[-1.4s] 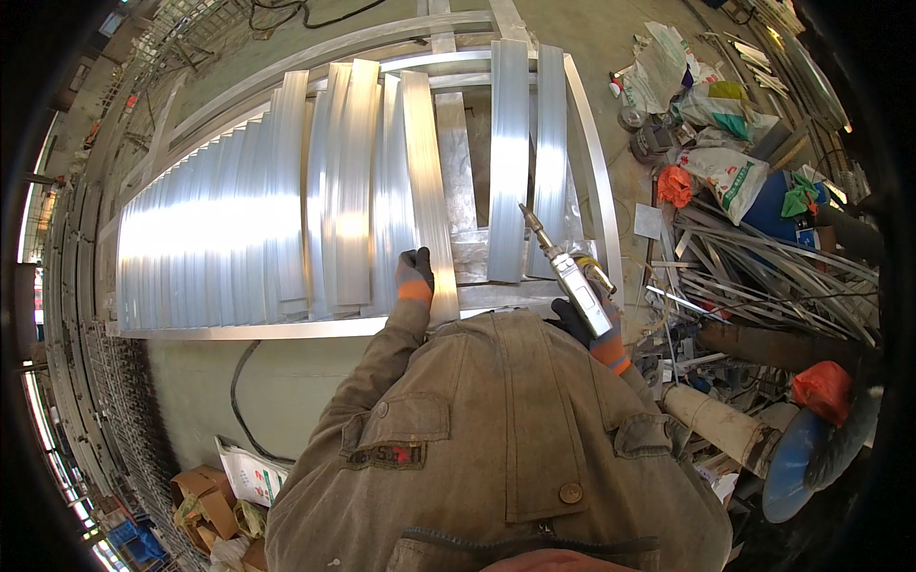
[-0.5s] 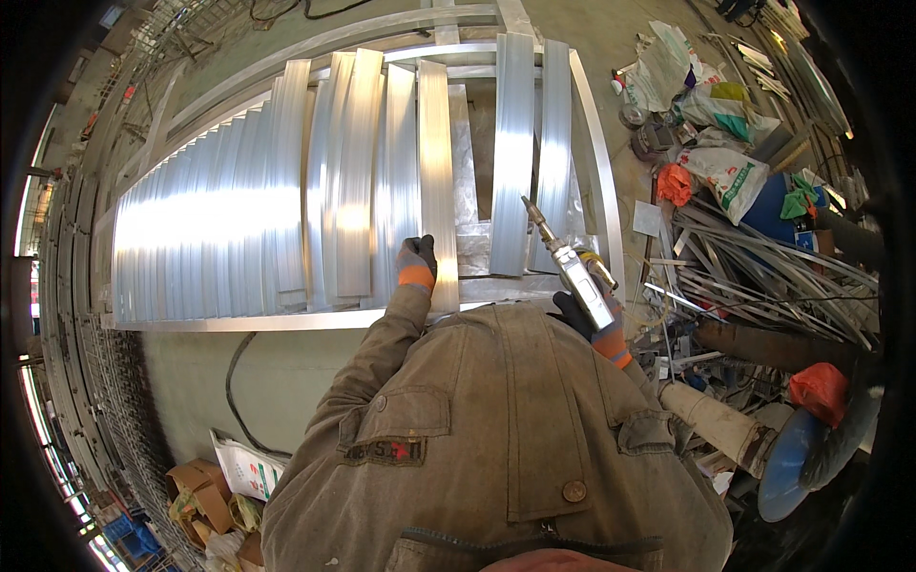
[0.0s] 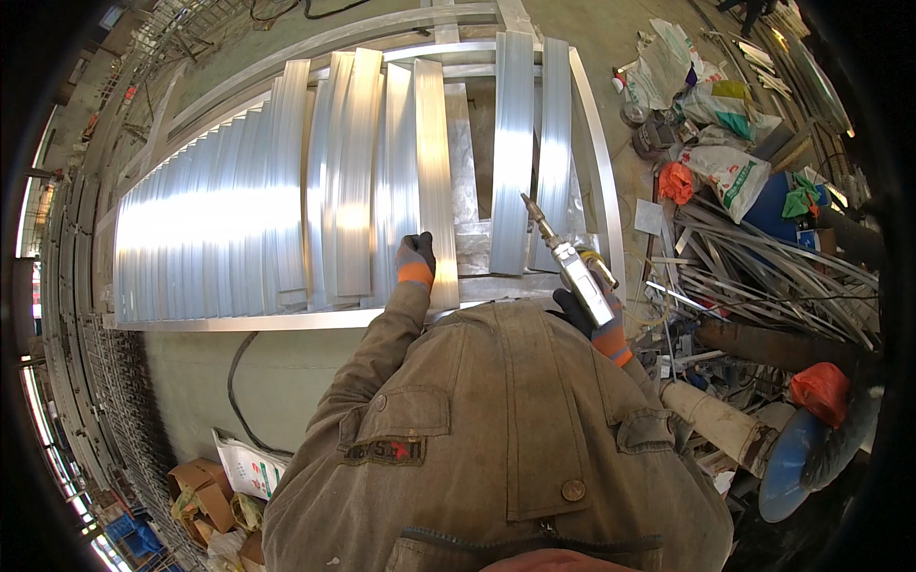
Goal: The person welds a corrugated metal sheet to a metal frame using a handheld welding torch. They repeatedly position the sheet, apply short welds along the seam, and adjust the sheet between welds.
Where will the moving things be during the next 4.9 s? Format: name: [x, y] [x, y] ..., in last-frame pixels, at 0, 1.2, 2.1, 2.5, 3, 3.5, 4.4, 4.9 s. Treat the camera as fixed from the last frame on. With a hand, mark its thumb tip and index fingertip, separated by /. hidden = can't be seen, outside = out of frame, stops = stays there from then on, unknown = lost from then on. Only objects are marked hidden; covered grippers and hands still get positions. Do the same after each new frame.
handheld welding torch: [574, 270] [574, 266] [576, 261] [575, 266] [602, 239] [501, 224] [479, 245] [481, 249]
ribbed aluminum slat: [434, 182] [434, 180] [434, 179] [442, 185] [439, 215] [441, 232] [447, 236] [447, 239]
right hand: [559, 295]/[574, 276] [558, 291]/[573, 265] [559, 290]/[576, 261] [572, 290]/[579, 261] [612, 276]/[605, 255] [513, 242]/[502, 225] [484, 261]/[474, 253] [484, 264]/[475, 256]

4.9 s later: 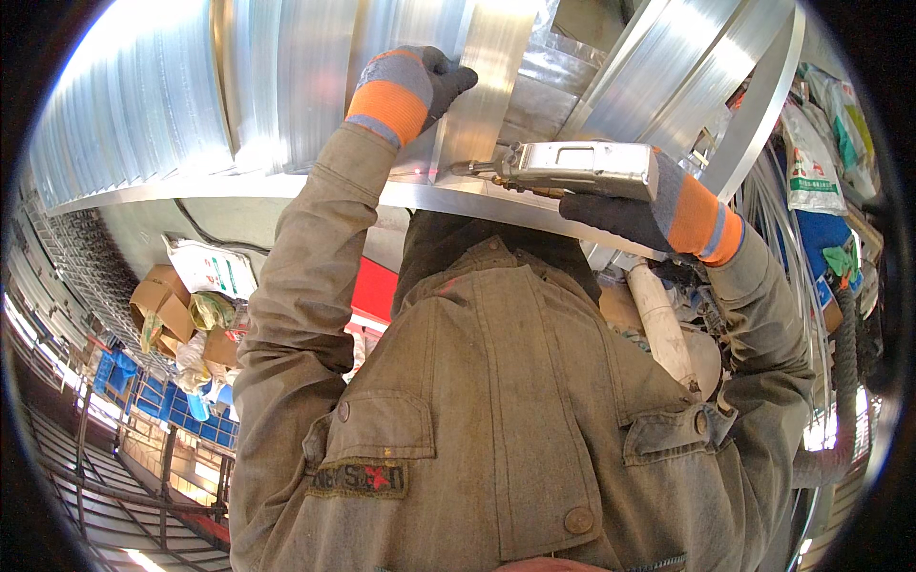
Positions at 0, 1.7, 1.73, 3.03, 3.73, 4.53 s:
handheld welding torch: [568, 167] hidden hidden [566, 179] [577, 187] [765, 244]
ribbed aluminum slat: [490, 69] hidden hidden [490, 74] [490, 80] outside
left hand: [473, 76]/[448, 79] [461, 79]/[439, 80] [460, 79]/[438, 81] [457, 79]/[433, 80] [464, 76]/[438, 85] [589, 116]/[557, 63]
right hand: [568, 208]/[551, 168] [561, 223]/[541, 186] [561, 224]/[540, 187] [575, 227]/[556, 186] [584, 234]/[567, 191] [721, 278]/[730, 256]

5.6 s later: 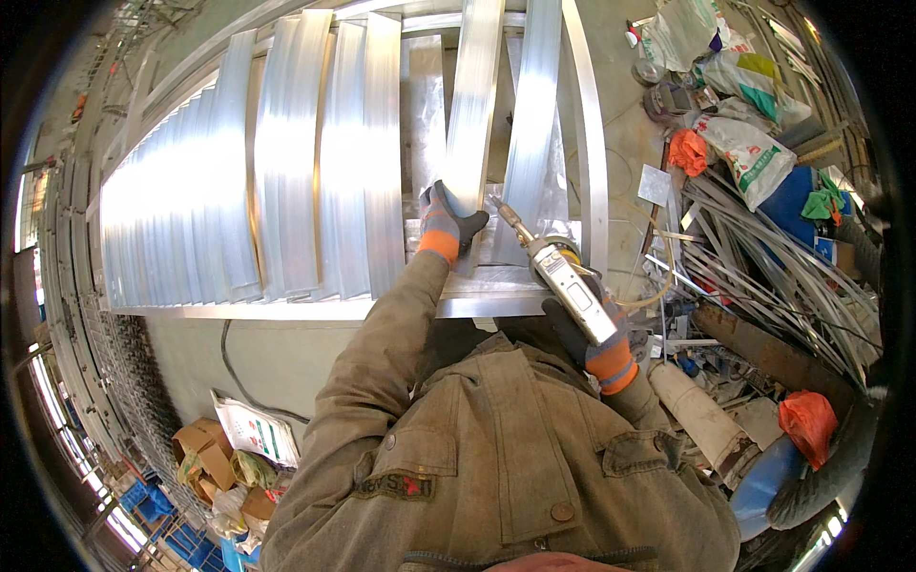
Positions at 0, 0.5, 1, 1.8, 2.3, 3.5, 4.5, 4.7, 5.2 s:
handheld welding torch: [563, 280] [566, 280] [559, 284] [556, 285] [564, 281] [557, 242] [472, 265] stops
ribbed aluminum slat: [471, 117] [445, 138] [415, 151] [426, 152] [428, 184] [429, 209] stops
left hand: [481, 218]/[431, 179] [443, 219]/[434, 205] [406, 239]/[398, 232] [417, 238]/[411, 234] [423, 237]/[415, 235] [421, 240]/[409, 240] stops
right hand: [553, 306]/[563, 276] [553, 304]/[563, 276] [545, 308]/[559, 283] [543, 309]/[554, 284] [552, 310]/[558, 281] [572, 279]/[557, 231] [478, 284]/[475, 270] stops

